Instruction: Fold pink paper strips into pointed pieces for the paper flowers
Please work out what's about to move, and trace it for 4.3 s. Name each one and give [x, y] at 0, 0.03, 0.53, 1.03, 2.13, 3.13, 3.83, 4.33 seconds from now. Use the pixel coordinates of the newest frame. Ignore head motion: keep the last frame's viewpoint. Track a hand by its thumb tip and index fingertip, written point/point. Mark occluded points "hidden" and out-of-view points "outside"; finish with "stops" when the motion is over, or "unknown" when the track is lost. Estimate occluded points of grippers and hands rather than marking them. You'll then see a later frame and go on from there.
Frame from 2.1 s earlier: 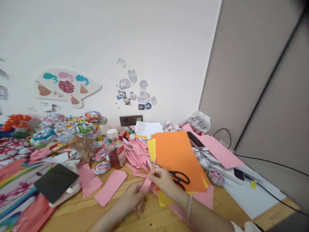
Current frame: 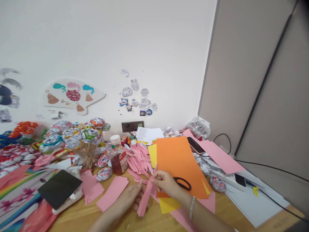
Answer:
pink paper strip: [145, 197] [144, 199] [147, 197] [148, 197] [150, 204] [156, 207] stops
left hand: [146, 182]/[148, 197] [147, 184]/[150, 197] [152, 187]/[151, 192] [152, 187]/[154, 189] unknown
right hand: [151, 180]/[153, 183] [150, 180]/[152, 184] [149, 180]/[149, 186] [150, 178]/[149, 185] [149, 185]/[147, 184] [149, 188]/[147, 187] [150, 189]/[150, 190] [150, 192]/[153, 194]

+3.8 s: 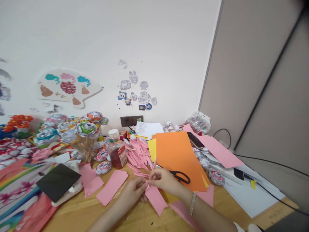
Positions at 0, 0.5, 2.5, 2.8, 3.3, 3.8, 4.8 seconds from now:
pink paper strip: [155, 198] [155, 199] [157, 207] [155, 203] [154, 191] [145, 169] [147, 188]
left hand: [151, 182]/[150, 188] [150, 182]/[147, 191] [154, 190]/[146, 200] [151, 187]/[144, 199] [149, 182]/[143, 188] [143, 174]/[136, 177] [150, 180]/[152, 188]

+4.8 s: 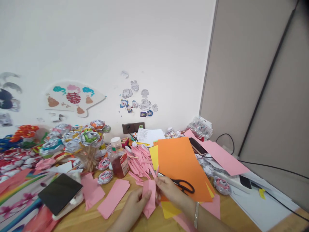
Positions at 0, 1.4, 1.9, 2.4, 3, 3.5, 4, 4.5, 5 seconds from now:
pink paper strip: [149, 198] [151, 207] [154, 207] [155, 203] [157, 205] [157, 209] [158, 208] [157, 210] [156, 216]
right hand: [155, 177]/[155, 192] [151, 192]/[154, 196] [151, 190]/[150, 187] [151, 187]/[153, 187] [150, 190]/[152, 188] [150, 196]/[152, 194] [150, 196]/[152, 193] [150, 197]/[153, 196] [151, 205]/[155, 202]

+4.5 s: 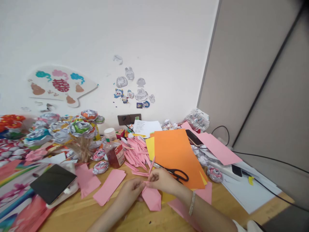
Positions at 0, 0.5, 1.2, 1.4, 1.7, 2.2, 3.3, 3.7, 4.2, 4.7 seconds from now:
pink paper strip: [152, 197] [151, 203] [150, 200] [150, 199] [150, 198] [151, 196] [143, 175] [143, 173] [143, 176] [144, 176]
left hand: [148, 182]/[146, 192] [149, 184]/[144, 195] [149, 182]/[144, 192] [148, 183]/[145, 190] [148, 181]/[145, 191] [149, 183]/[145, 191] [139, 171]/[138, 170] [138, 170]/[137, 167] [139, 171]/[139, 169] [140, 172]/[140, 172]
right hand: [146, 186]/[148, 185] [146, 193]/[150, 190] [147, 187]/[149, 187] [146, 184]/[150, 187] [146, 186]/[149, 187] [146, 186]/[149, 186] [151, 170]/[151, 172] [151, 168]/[149, 166] [151, 170]/[149, 170] [150, 170]/[148, 169]

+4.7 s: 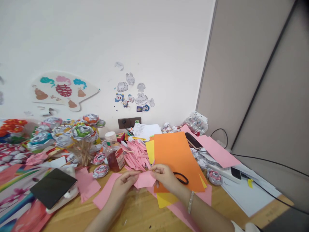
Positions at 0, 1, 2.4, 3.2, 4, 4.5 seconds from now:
pink paper strip: [144, 180] [145, 184] [145, 188] [145, 192] stops
left hand: [140, 176]/[140, 175] [143, 177]/[142, 181] [143, 182]/[140, 187] [144, 185]/[143, 192] [143, 184]/[139, 192] [143, 185]/[139, 193]
right hand: [150, 173]/[148, 172] [152, 176]/[146, 177] [148, 183]/[150, 186] [149, 185]/[152, 189] [150, 185]/[151, 189] [152, 185]/[152, 190]

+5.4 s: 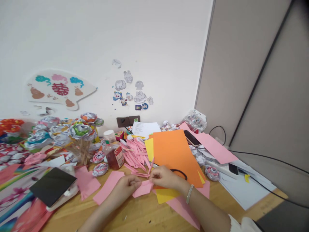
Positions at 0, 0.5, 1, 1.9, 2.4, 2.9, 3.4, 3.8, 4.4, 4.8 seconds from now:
pink paper strip: [143, 188] [145, 191] [145, 189] [141, 180] [145, 201] [144, 177] [145, 173] [144, 176] [143, 176] [144, 178]
left hand: [142, 182]/[139, 190] [145, 185]/[149, 187] [143, 184]/[148, 184] [143, 176]/[146, 189] unknown
right hand: [152, 181]/[151, 185] [147, 185]/[150, 188] [150, 182]/[148, 186] [149, 172]/[148, 177] [146, 188]/[152, 190] [145, 184]/[147, 181] [150, 171]/[152, 176] [150, 173]/[147, 173] [150, 172]/[146, 170] [152, 173]/[146, 175]

